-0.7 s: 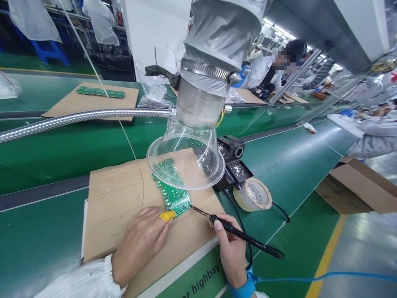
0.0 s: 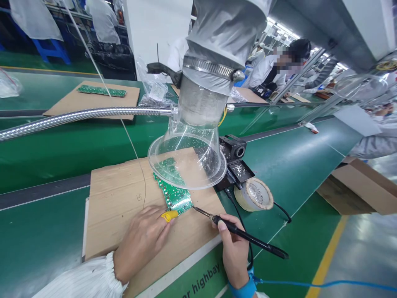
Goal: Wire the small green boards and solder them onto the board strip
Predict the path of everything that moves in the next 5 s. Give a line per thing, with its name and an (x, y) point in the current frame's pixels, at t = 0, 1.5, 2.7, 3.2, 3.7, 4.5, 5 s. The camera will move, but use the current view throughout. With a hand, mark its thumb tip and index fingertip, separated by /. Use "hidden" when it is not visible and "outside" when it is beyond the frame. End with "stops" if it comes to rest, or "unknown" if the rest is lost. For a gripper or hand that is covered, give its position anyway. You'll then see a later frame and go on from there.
black soldering iron: (232, 228) (230, 225) (229, 224) (229, 225) (232, 221) (222, 222) (221, 221)
thin silver solder wire: (139, 161) (144, 160) (138, 161) (147, 159) (115, 167) (124, 165) (132, 165)
left hand: (171, 219)/(168, 227) (173, 212)/(172, 216) (173, 207)/(170, 214) (175, 207)/(172, 212) (163, 210)/(160, 212) (163, 213)/(164, 212) (164, 213)/(165, 211)
right hand: (220, 219)/(219, 218) (218, 218)/(216, 214) (216, 218)/(215, 212) (215, 217)/(215, 213) (224, 215)/(221, 209) (209, 214)/(207, 210) (209, 215)/(207, 210)

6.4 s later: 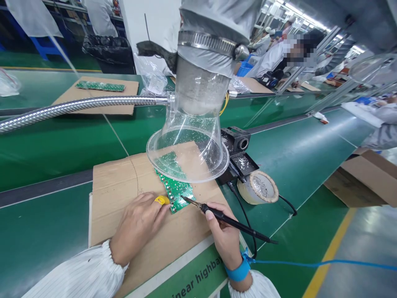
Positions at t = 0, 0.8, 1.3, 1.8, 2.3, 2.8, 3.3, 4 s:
black soldering iron: (222, 216) (223, 215) (231, 214) (231, 213) (230, 213) (229, 212) stops
thin silver solder wire: (129, 157) (125, 158) (120, 160) (144, 154) (142, 153) (142, 153) (141, 153) (138, 153)
left hand: (168, 204)/(162, 210) (166, 203)/(162, 209) (167, 203)/(165, 205) (179, 195)/(170, 207) (181, 194)/(172, 206) (180, 192)/(172, 205) (180, 189)/(173, 200) (183, 187)/(175, 200)
right hand: (208, 210)/(205, 205) (209, 208)/(207, 204) (218, 205)/(217, 200) (217, 205)/(215, 199) (217, 204)/(215, 200) (216, 203)/(214, 199) stops

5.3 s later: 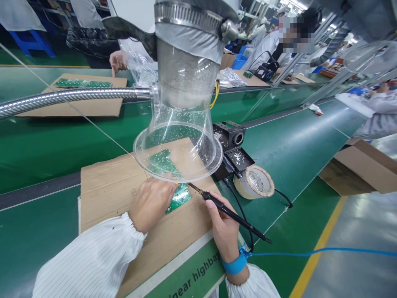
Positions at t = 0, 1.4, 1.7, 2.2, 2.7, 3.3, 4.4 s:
black soldering iron: (223, 207) (276, 207) (282, 203) (289, 208) (229, 198) (218, 194) (216, 195)
thin silver solder wire: (129, 154) (96, 164) (70, 173) (67, 175) (61, 187) (92, 163) (116, 156)
left hand: (176, 182)/(170, 194) (143, 212)/(144, 228) (134, 211)/(148, 217) (144, 212)/(137, 221) (140, 219)/(131, 223) (150, 194)/(141, 204) (167, 188)/(159, 196)
right hand: (209, 200)/(208, 193) (277, 205)/(269, 207) (285, 198)/(281, 203) (294, 209)/(284, 204) (225, 196)/(221, 187) (211, 187)/(210, 184) (207, 189)/(206, 186)

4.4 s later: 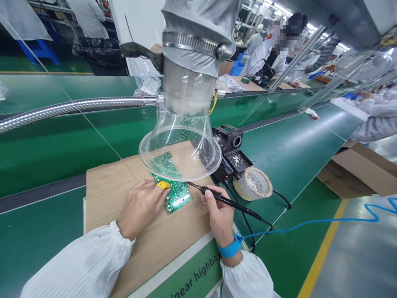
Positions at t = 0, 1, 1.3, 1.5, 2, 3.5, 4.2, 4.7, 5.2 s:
black soldering iron: (216, 195) (215, 195) (216, 194) (216, 194) (215, 193) (215, 192) (212, 187) (206, 188) (205, 189)
thin silver solder wire: (121, 158) (124, 158) (123, 158) (125, 158) (127, 157) (123, 157) (95, 167) (100, 163) (118, 159)
left hand: (169, 189)/(161, 197) (171, 186)/(163, 194) (171, 184)/(160, 196) (173, 184)/(163, 194) (174, 182)/(165, 191) (168, 183)/(160, 190) (140, 203)/(139, 210) (150, 186)/(150, 186) (161, 182)/(160, 186)
right hand: (207, 190)/(207, 187) (205, 190)/(204, 186) (206, 189)/(205, 185) (207, 189)/(206, 184) (206, 189)/(205, 184) (205, 189)/(205, 183) (207, 183)/(204, 181) (199, 184)/(198, 181) (197, 185)/(195, 183)

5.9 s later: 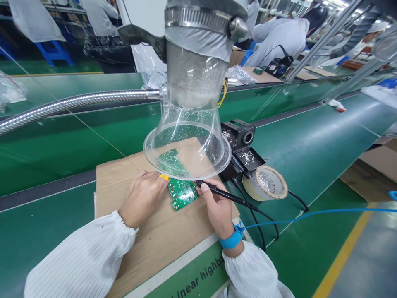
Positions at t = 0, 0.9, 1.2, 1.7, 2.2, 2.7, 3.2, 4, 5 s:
thin silver solder wire: (125, 156) (111, 160) (125, 157) (124, 157) (126, 157) (126, 156) (130, 154) (131, 152) (134, 152)
left hand: (168, 179)/(165, 185) (168, 178)/(155, 186) (170, 178)/(164, 184) (169, 176)/(167, 178) (171, 175)/(170, 177) (171, 173)/(171, 174) (172, 171)/(172, 172) (172, 170)/(171, 175) (175, 167)/(169, 173)
right hand: (204, 183)/(202, 180) (209, 181)/(206, 177) (211, 179)/(208, 175) (208, 180)/(206, 176) (208, 181)/(205, 176) (207, 181)/(204, 176) stops

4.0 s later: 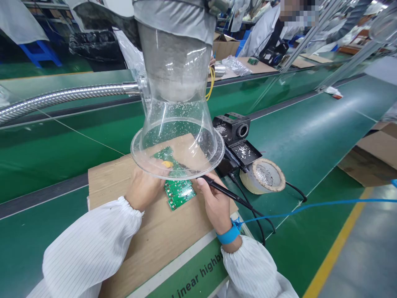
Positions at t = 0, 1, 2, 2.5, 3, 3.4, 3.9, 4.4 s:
black soldering iron: (208, 180) (207, 180) (215, 181) (210, 182) (212, 180) (225, 179) (199, 169) (199, 171)
thin silver solder wire: (122, 153) (126, 153) (80, 173) (76, 197) (65, 186) (58, 179) (71, 162) (74, 165)
left hand: (167, 169)/(166, 174) (170, 166)/(165, 172) (148, 189)/(131, 201) outside unknown
right hand: (200, 178)/(200, 172) (201, 178)/(200, 170) (206, 177)/(204, 169) (204, 181)/(203, 171) (209, 179)/(206, 171) (214, 173)/(208, 169) (196, 164)/(195, 165) (194, 165)/(193, 168)

